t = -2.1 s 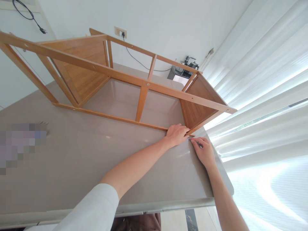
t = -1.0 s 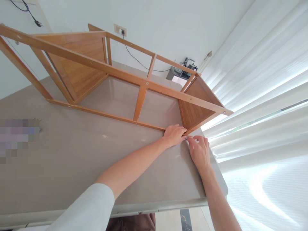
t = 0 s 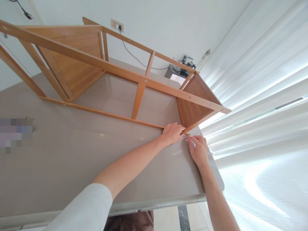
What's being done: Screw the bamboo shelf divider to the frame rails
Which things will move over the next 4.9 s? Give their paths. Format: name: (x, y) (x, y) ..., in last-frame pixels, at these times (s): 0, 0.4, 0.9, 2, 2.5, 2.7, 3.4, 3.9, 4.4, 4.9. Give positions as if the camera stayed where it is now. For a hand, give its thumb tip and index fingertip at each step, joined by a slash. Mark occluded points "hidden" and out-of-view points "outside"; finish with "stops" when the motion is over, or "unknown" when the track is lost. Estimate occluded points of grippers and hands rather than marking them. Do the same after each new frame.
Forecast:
left hand: (185, 134)/(182, 134) (184, 134)/(182, 134) (183, 133)/(184, 130) (184, 134)/(184, 129) stops

